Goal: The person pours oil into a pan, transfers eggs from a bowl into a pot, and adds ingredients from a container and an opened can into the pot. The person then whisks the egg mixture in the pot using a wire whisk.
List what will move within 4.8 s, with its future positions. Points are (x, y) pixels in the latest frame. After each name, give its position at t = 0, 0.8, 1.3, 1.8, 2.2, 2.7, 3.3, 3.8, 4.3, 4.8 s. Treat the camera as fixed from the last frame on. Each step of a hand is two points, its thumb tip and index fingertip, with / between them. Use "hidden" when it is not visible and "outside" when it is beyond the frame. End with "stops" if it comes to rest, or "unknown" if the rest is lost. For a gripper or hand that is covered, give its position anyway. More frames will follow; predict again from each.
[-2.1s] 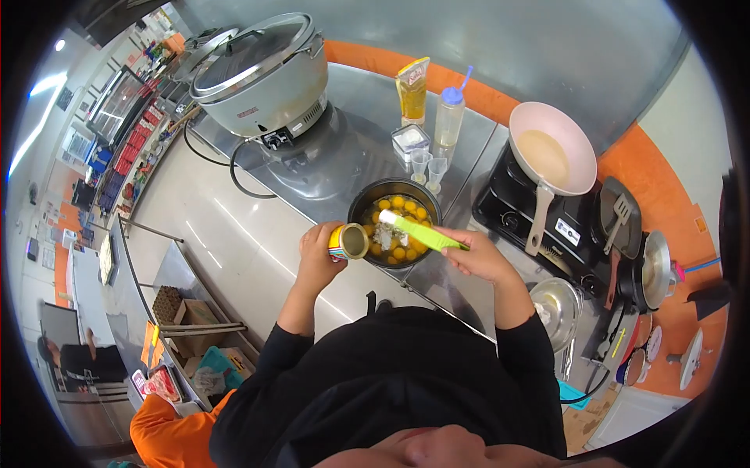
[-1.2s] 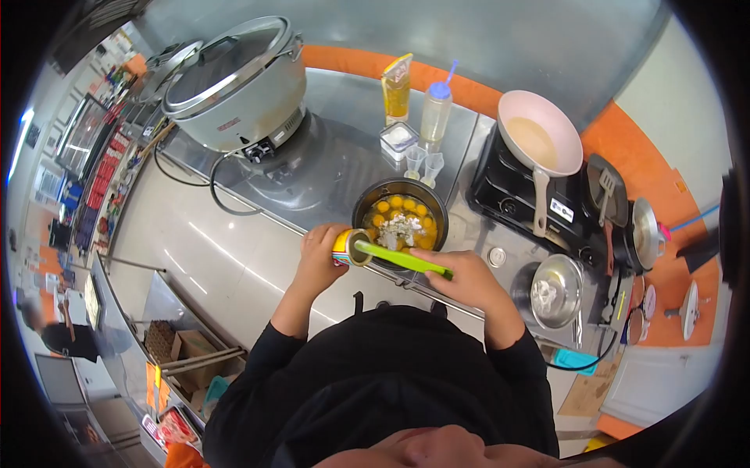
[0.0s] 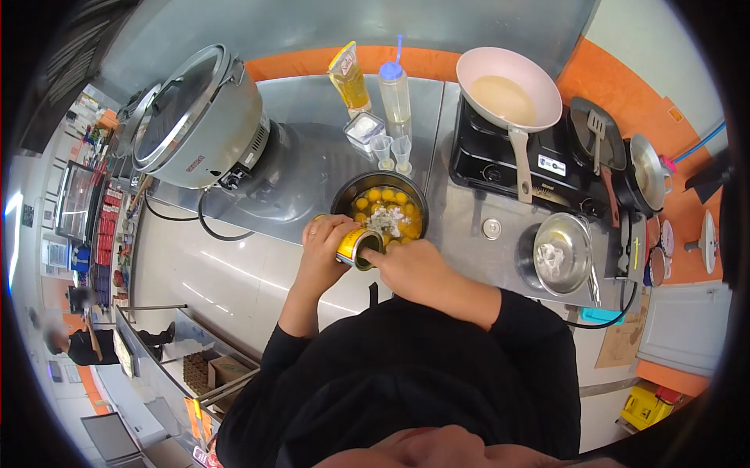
small yellow and red tin can: (359, 248) (358, 229) (310, 242) (292, 252) (286, 242) (286, 244) (334, 222) (345, 219) (356, 227) (352, 235)
green plastic measuring spoon: (384, 250) (467, 210) (425, 204) (396, 228) (367, 214) (247, 172) (333, 181) (428, 173) (447, 203) (412, 224)
left hand: (354, 256)/(355, 225) (367, 240)/(356, 203) (316, 257)/(299, 229) (297, 265)/(280, 241) (291, 256)/(275, 232) (300, 252)/(272, 227) (352, 234)/(331, 198) (351, 231)/(341, 196) (360, 240)/(353, 205) (356, 247)/(348, 213)
right hand: (390, 263)/(371, 251) (433, 244)/(412, 232) (435, 227)/(417, 211) (451, 236)/(425, 222) (449, 228)/(429, 212) (405, 179)/(388, 157) (362, 227)/(363, 221) (426, 220)/(409, 215) (434, 229)/(416, 224) (421, 234)/(405, 227)

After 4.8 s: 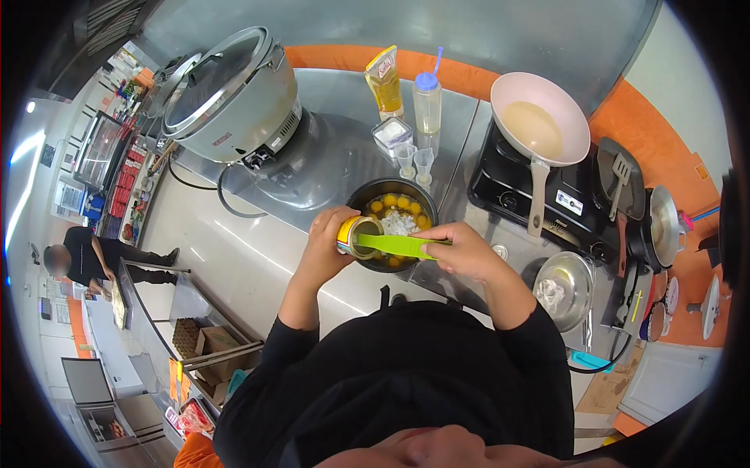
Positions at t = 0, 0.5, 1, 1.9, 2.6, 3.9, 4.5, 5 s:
small yellow and red tin can: (359, 236) (347, 238) (304, 242) (308, 245) (358, 259) (375, 186) (355, 158) (351, 159)
green plastic measuring spoon: (398, 245) (394, 245) (414, 206) (449, 182) (435, 166) stops
round metal can lid: (500, 252) (500, 252) (500, 252) hidden (496, 252) (379, 179) (349, 147) (345, 148)
left hand: (361, 248)/(358, 215) (351, 249)/(345, 217) (309, 254)/(295, 227) (315, 258)/(298, 231) (373, 284)/(359, 239) (395, 212)/(383, 174) (365, 165)/(350, 144) (337, 218)/(342, 226)
right hand: (424, 248)/(410, 239) (424, 248)/(411, 240) (442, 232)/(430, 212) (454, 196)/(459, 187) (488, 263)/(504, 251) (471, 275)/(496, 216) (580, 328)/(589, 319) (574, 355)/(582, 346)

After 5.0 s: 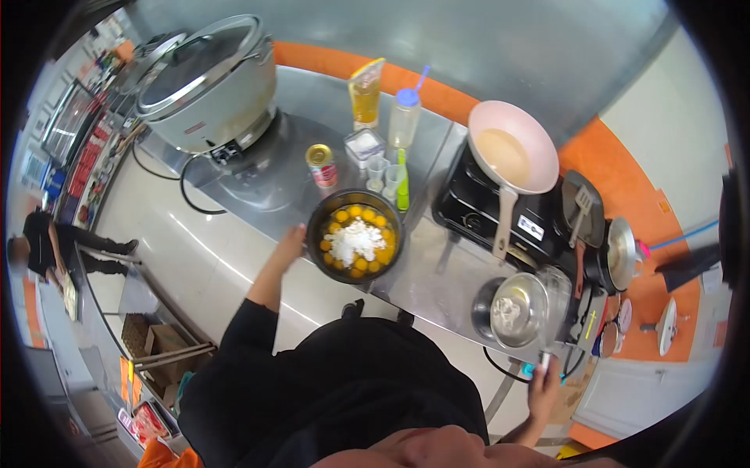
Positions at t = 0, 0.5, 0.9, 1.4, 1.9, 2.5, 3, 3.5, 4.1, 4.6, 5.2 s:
steel wire whisk: (551, 331) (365, 253) (361, 258) (368, 246) (358, 245) (358, 243) (347, 247) (350, 245) (375, 247) (371, 244) (362, 254)
left hand: (302, 225)/(305, 233) (310, 245)/(312, 255) stops
right hand: (534, 368)/(541, 359) (388, 265)/(398, 257) (379, 263)/(393, 263) (388, 251)/(408, 257) (377, 250)/(397, 258) (371, 245)/(388, 246) (366, 255)/(383, 266) (368, 251)/(387, 262) (390, 246)/(410, 252) (388, 256)/(412, 265) (376, 257)/(398, 265)

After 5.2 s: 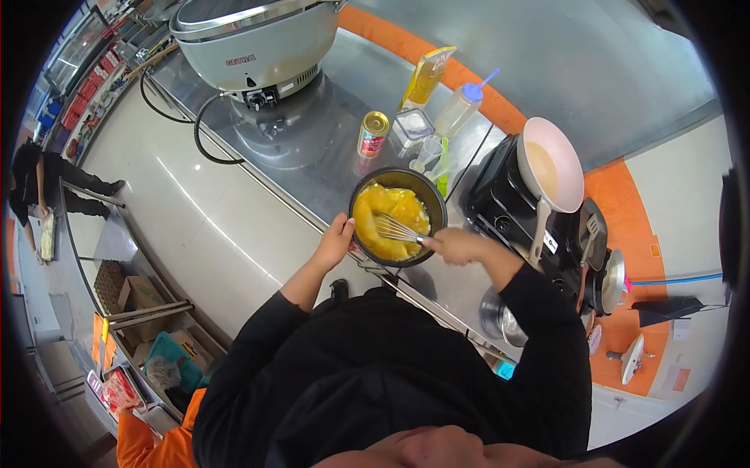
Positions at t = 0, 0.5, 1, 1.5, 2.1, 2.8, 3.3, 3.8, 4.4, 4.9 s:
steel wire whisk: (411, 236) (415, 235) (435, 227) (423, 225) (414, 229) (434, 224) (406, 226) (404, 239) (424, 224) (427, 239)
left hand: (352, 219)/(352, 227) (352, 219)/(352, 228) (354, 221)/(353, 229) (353, 210)/(351, 221) (352, 210)/(351, 220) (351, 207)/(349, 217) (352, 186)/(348, 191) (354, 192)/(351, 199) stops
right hand: (421, 241)/(438, 253) (424, 236)/(439, 240) (445, 244)/(462, 252) (439, 244)/(459, 259) (423, 241)/(441, 246) (446, 238)/(463, 239) (422, 236)/(437, 250) (421, 238)/(435, 254) (439, 232)/(456, 245) (440, 245)/(463, 257)

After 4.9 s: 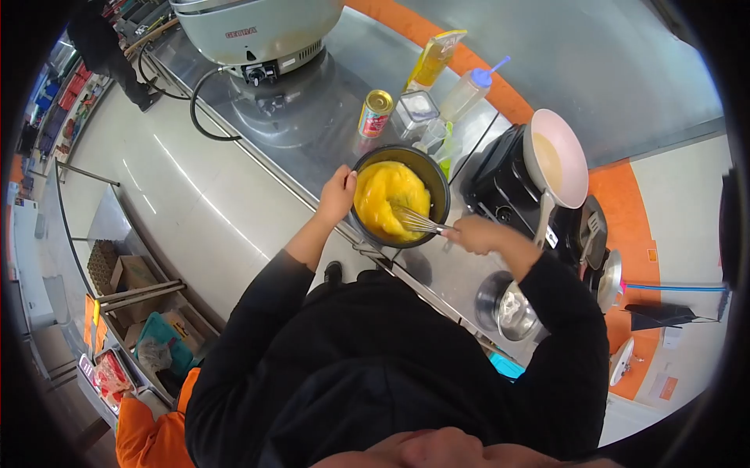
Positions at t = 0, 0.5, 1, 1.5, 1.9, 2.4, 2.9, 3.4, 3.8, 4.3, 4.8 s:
steel wire whisk: (428, 225) (433, 198) (418, 209) (433, 218) (426, 226) (409, 233) (411, 200) (412, 215) (428, 206) (430, 226) (426, 224)
left hand: (354, 172)/(350, 178) (355, 175)/(351, 181) (354, 175)/(349, 182) (353, 168)/(349, 174) (354, 168)/(349, 173) (356, 164)/(351, 172) (358, 172)/(353, 177) (357, 170)/(352, 177) (357, 172)/(353, 178) (353, 199)/(351, 208) (355, 162)/(349, 168)
right hand: (440, 232)/(464, 245) (439, 229)/(457, 240) (431, 228)/(447, 243) (448, 230)/(464, 233) (445, 232)/(468, 245) (420, 242)/(440, 254) (415, 225)/(430, 231) (422, 230)/(438, 245) (441, 226)/(454, 244) (449, 237)/(466, 251) (448, 232)/(465, 249)

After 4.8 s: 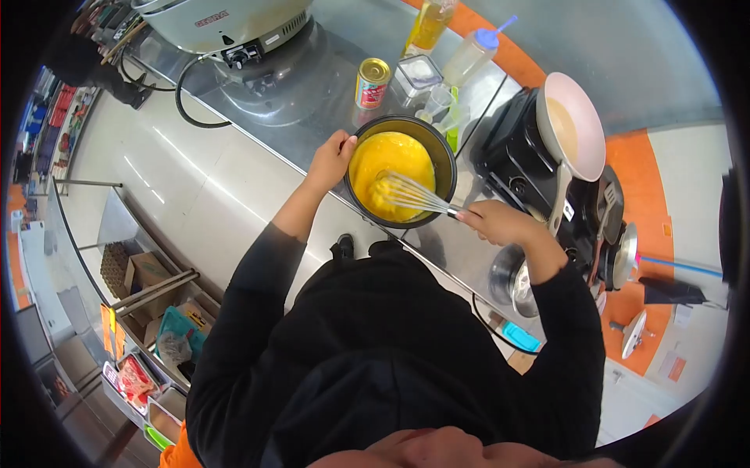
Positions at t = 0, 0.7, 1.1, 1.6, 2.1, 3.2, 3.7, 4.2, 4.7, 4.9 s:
steel wire whisk: (434, 204) (432, 205) (413, 208) (407, 177) (401, 197) (436, 185) (438, 184) (408, 200) (412, 162) (425, 154)
left hand: (352, 139)/(347, 146) (359, 202)/(357, 206) (355, 191)/(358, 193) (356, 191)/(361, 190) (350, 191)/(353, 183) (350, 190)/(356, 185) (344, 173)/(344, 176) (341, 139)/(338, 137) stops
right hand: (459, 213)/(477, 231) (453, 240)/(462, 242) (427, 207)/(448, 214) (415, 189)/(427, 208) (407, 206)/(419, 227) (445, 180)/(458, 180) (452, 194)/(472, 202) (421, 209)/(437, 215) (421, 188)/(437, 195) (436, 168)/(450, 170)

